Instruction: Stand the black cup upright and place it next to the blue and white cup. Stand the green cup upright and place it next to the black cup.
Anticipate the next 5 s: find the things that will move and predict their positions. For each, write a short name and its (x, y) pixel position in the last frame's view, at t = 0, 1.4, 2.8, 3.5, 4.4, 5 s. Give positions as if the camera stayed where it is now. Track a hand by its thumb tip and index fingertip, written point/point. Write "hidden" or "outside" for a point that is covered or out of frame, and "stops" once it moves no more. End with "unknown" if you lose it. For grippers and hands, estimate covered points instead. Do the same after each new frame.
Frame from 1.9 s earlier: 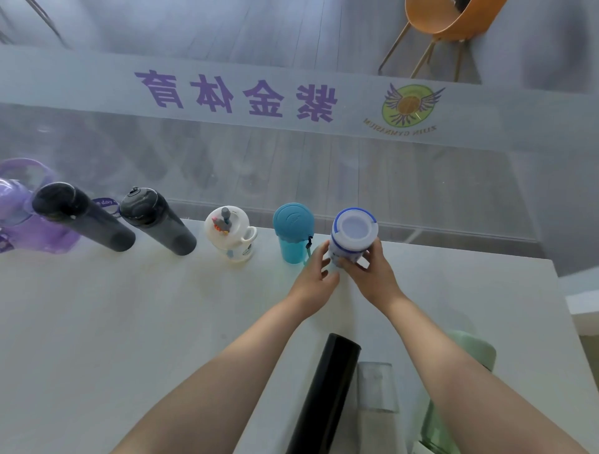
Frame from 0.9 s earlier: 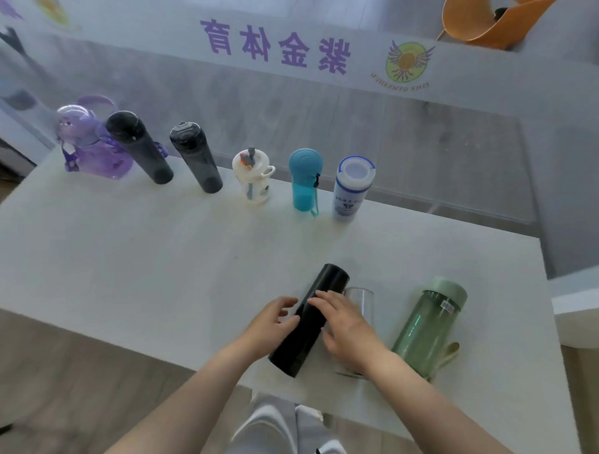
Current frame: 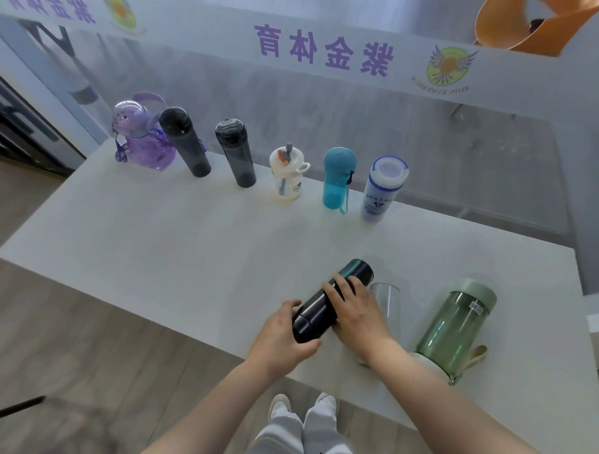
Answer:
black thermos cup: (331, 301) (356, 278) (442, 200) (440, 192) (440, 197) (440, 197)
left hand: (320, 340)/(301, 300) (336, 305)/(340, 270) (430, 226)/(425, 209) (430, 217)/(423, 201) (404, 298)/(406, 280) (437, 366)/(429, 330)
right hand: (336, 319)/(328, 286) (341, 298)/(355, 273) (431, 217)/(445, 201) (430, 211)/(443, 193) (466, 316)/(462, 283) (450, 394)/(459, 347)

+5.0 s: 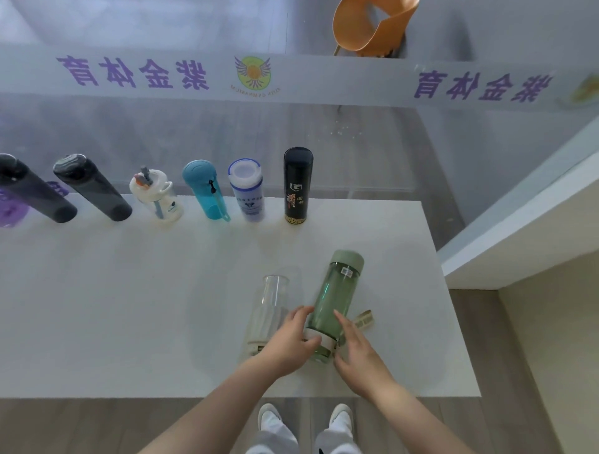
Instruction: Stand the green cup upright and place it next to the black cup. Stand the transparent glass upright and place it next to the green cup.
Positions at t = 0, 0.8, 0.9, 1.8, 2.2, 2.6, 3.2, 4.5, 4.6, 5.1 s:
green translucent bottle: (334, 301) (346, 301) (350, 303) (377, 275) (366, 265) (360, 249) (349, 192) (345, 182) stops
left hand: (318, 333)/(311, 304) (347, 327)/(332, 299) (347, 320)/(338, 297) (387, 290)/(387, 257) (379, 290)/(360, 256) (363, 276)/(352, 246) (350, 213)/(340, 192) (325, 254)/(317, 239) (316, 269)/(310, 253) (260, 334)/(247, 315)
right hand: (334, 353)/(333, 310) (344, 360)/(354, 305) (353, 357)/(360, 302) (406, 254)/(394, 285) (374, 288)/(377, 252) (363, 268)/(368, 234) (348, 201)/(356, 177) (370, 237)/(381, 211) (368, 257)/(374, 230) (312, 332)/(314, 302)

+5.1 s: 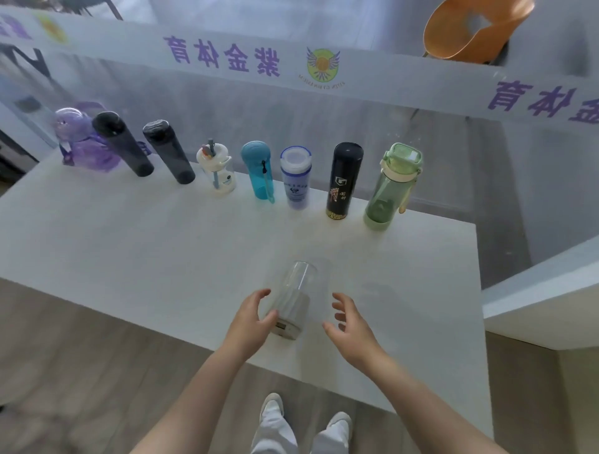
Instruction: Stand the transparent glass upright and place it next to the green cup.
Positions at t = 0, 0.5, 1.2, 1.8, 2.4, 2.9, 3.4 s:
transparent glass with beige lid: (294, 301) (291, 298) (286, 303) (299, 275) (304, 275) (377, 276) (439, 234)
left hand: (275, 309)/(268, 289) (277, 321)/(275, 302) (273, 303)/(278, 287) (286, 284)/(293, 263) (298, 298)/(298, 268) (369, 295)/(367, 270) (432, 252)/(424, 233)
right hand: (323, 322)/(332, 295) (283, 324)/(306, 308) (293, 299)/(300, 296) (312, 267)/(308, 290) (289, 292)/(316, 253) (367, 285)/(395, 254) (433, 237)/(456, 212)

